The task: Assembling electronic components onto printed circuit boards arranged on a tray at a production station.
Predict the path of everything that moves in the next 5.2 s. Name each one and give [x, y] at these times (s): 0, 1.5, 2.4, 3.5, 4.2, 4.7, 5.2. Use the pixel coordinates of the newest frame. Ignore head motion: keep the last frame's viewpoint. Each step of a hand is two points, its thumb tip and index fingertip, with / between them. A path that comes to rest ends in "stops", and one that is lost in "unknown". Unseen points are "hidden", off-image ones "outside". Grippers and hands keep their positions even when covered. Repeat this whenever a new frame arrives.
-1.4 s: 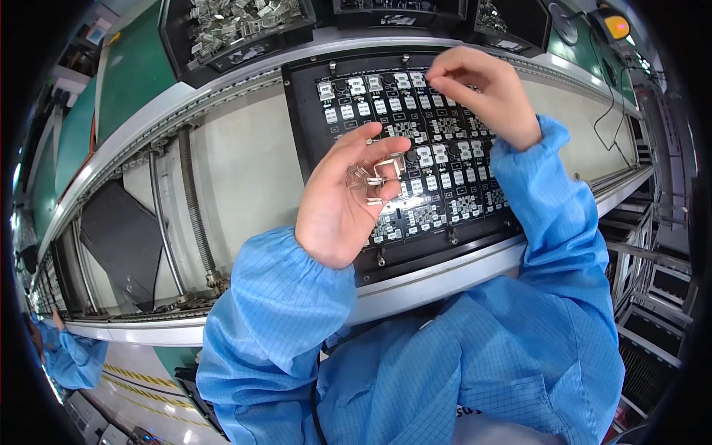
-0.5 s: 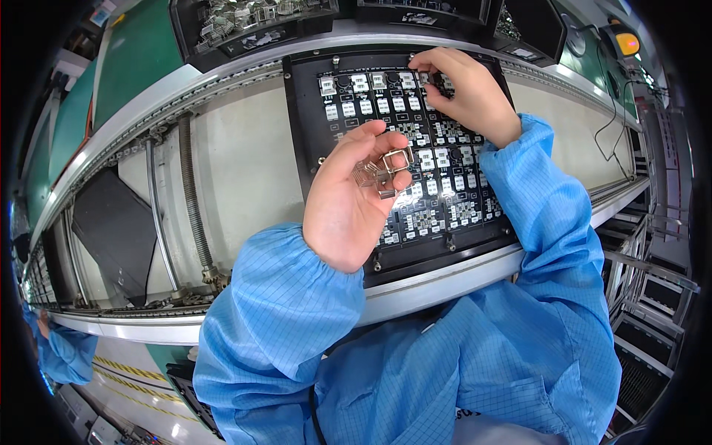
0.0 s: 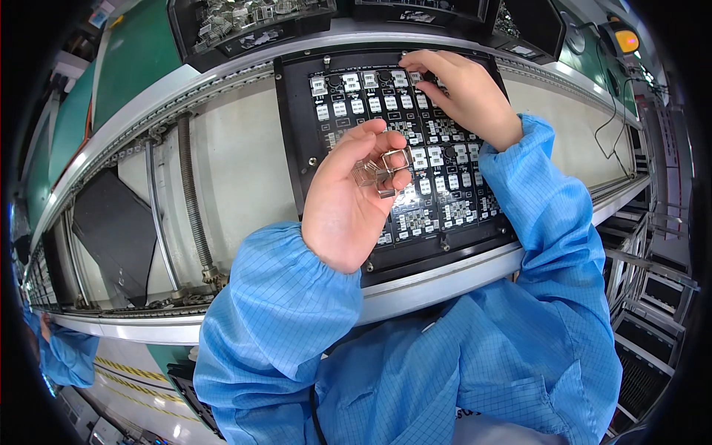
black carrier tray with circuit board panel: [406, 151] [406, 151] [379, 146] [371, 141] stops
bunch of small metal shield frames: [383, 171] [369, 165] [233, 127] [298, 135] [299, 133] [315, 117] [383, 159]
small metal shield frame: [414, 78] [367, 65] stops
small metal shield frame: hidden [397, 144] [446, 100] [441, 148] [430, 148] [425, 139] [430, 140]
left hand: [365, 137]/[378, 124] [355, 131]/[369, 111] [217, 113]/[215, 108] [277, 104]/[277, 96] [278, 103]/[278, 93] [298, 90]/[305, 70] [356, 126]/[380, 97]
right hand: [423, 84]/[408, 62] [419, 149]/[390, 128] [454, 115]/[431, 87] [450, 156]/[431, 137] [435, 157]/[421, 136] [440, 145]/[427, 124] [450, 156]/[423, 105]

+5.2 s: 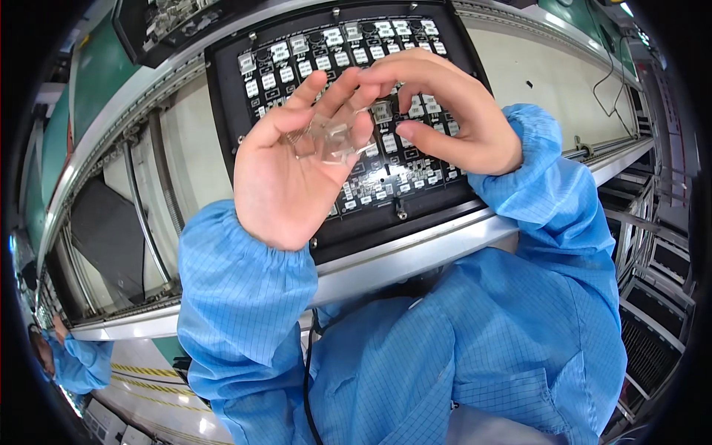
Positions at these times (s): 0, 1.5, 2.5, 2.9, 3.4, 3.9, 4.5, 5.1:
bunch of small metal shield frames: [330, 138] [288, 146] [289, 142] [290, 141] [281, 137] [282, 136] [266, 131] [253, 129]
small metal shield frame: hidden hidden [368, 103] [367, 11] [363, 26] [358, 25] [302, 39] [302, 39]
left hand: [296, 109]/[320, 73] [283, 105]/[297, 103] [351, 104]/[365, 115] [272, 100]/[300, 83] [250, 102]/[266, 81] [253, 99]/[270, 78] [229, 106]/[248, 66] [217, 102]/[247, 52]
right hand: [409, 126]/[366, 74] [435, 101]/[412, 79] [386, 118]/[350, 93] [374, 18]/[356, 7] [374, 34]/[350, 18] [367, 31]/[339, 9] [351, 51]/[319, 9] [313, 100]/[286, 32]

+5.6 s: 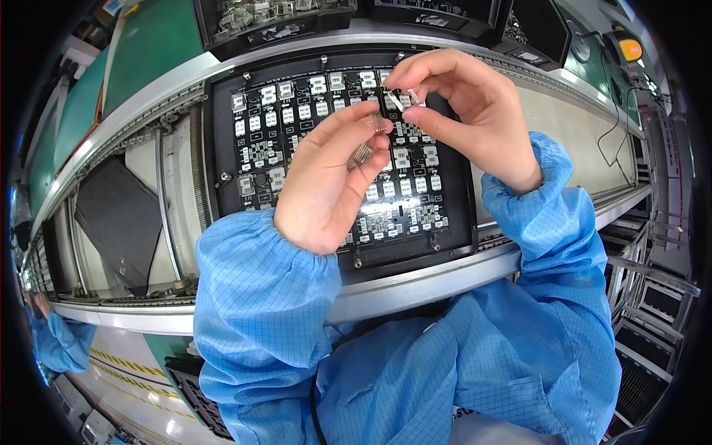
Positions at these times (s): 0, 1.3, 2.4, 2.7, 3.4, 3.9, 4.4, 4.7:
black carrier tray with circuit board panel: [339, 156] [339, 156] [339, 156] [339, 156] [339, 156] [319, 161] [321, 164] [426, 161]
bunch of small metal shield frames: [365, 147] [283, 85] hidden hidden hidden hidden hidden hidden
small metal shield frame: [403, 100] [457, 80] [385, 158] stops
black slotted carrier tray: hidden hidden [232, 389] [232, 389] [232, 389] [238, 394] [294, 414] [459, 409]
left hand: [369, 121]/[377, 106] [276, 37]/[317, 25] [131, 356]/[128, 340] [156, 365]/[145, 356] [156, 369]/[148, 360] [170, 376]/[171, 373] [202, 406]/[196, 402] outside
right hand: [412, 116]/[401, 83] [448, 94]/[437, 72] [392, 161]/[369, 139] [393, 162]/[368, 137] [388, 174]/[363, 149] [438, 133]/[440, 102] [406, 152]/[399, 115] [462, 187]/[440, 165]

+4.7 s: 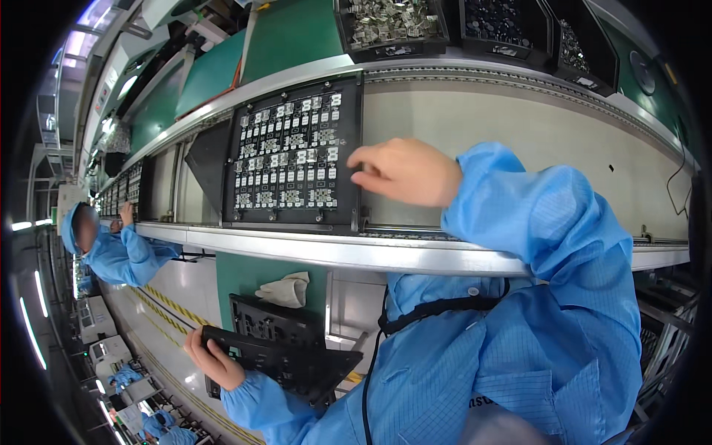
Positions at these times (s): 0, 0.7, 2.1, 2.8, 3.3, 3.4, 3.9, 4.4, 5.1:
black carrier tray with circuit board panel: [287, 154] [228, 200] stops
black slotted carrier tray: [278, 363] [407, 220] [535, 167] [572, 181] stops
black circuit board panel: hidden hidden hidden hidden [638, 369] [632, 375] [627, 372] [647, 392] [663, 230]
left hand: [206, 341]/[200, 329] [380, 332]/[101, 121] [443, 125]/[460, 123] [464, 142]/[427, 111] [443, 138]/[405, 108] [436, 139]/[396, 109] [446, 167]/[417, 119] [475, 188]/[470, 139] [489, 241]/[488, 181]
right hand: [356, 181]/[350, 162] [511, 255]/[498, 223] [667, 184]/[653, 170] [643, 365]/[643, 364] [638, 371]/[638, 366] [631, 375]/[631, 369] [617, 376]/[617, 371] [623, 387]/[630, 387] unknown

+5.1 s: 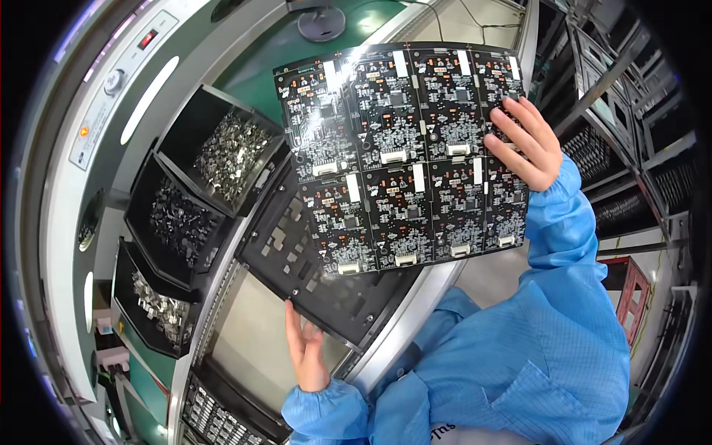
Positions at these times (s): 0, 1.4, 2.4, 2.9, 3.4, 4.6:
black slotted carrier tray: [328, 261] [328, 261] [351, 226] stops
black circuit board panel: [406, 161] [420, 165] [375, 64] [349, 136] [403, 194] [371, 202]
right hand: [503, 149]/[489, 130] [506, 148]/[495, 130] [449, 76]/[433, 75] [431, 227]/[422, 174] [450, 92]/[410, 100] [424, 167]/[414, 145]

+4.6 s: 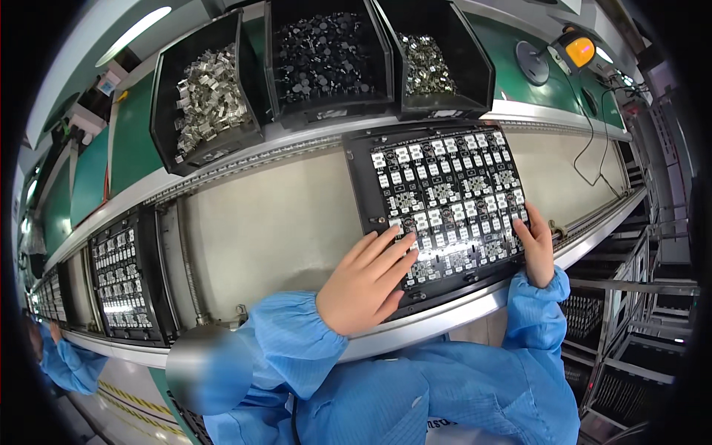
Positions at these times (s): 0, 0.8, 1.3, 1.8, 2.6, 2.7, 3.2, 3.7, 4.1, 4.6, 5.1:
black slotted carrier tray: [443, 211] [443, 211] [443, 211] [442, 210] [448, 211] [443, 208] [448, 211] [458, 206] [502, 196] stops
black circuit board panel: [447, 206] [430, 211] [431, 207] [440, 211] [440, 211] [440, 211] [440, 211] [450, 208] [498, 197] stops
small silver components: hidden hidden hidden hidden hidden hidden hidden hidden hidden [439, 77] [440, 148]
left hand: [394, 292]/[412, 252] [402, 306]/[408, 265] [408, 287]/[405, 262] [366, 164]/[366, 140] [368, 166]/[377, 145] [367, 165]/[375, 144] [354, 212]/[346, 163] [391, 266]/[373, 205] [415, 172]/[421, 147] [350, 84]/[351, 79] [351, 80]/[345, 74]
right hand: [515, 221]/[517, 200] [472, 272]/[466, 245] [525, 260]/[526, 222] [521, 256]/[524, 222] [441, 143]/[433, 131] [445, 143]/[439, 135] [474, 134]/[472, 123] [491, 109]/[480, 98] [413, 86]/[412, 75] [447, 81]/[438, 74] [440, 152]/[439, 147]

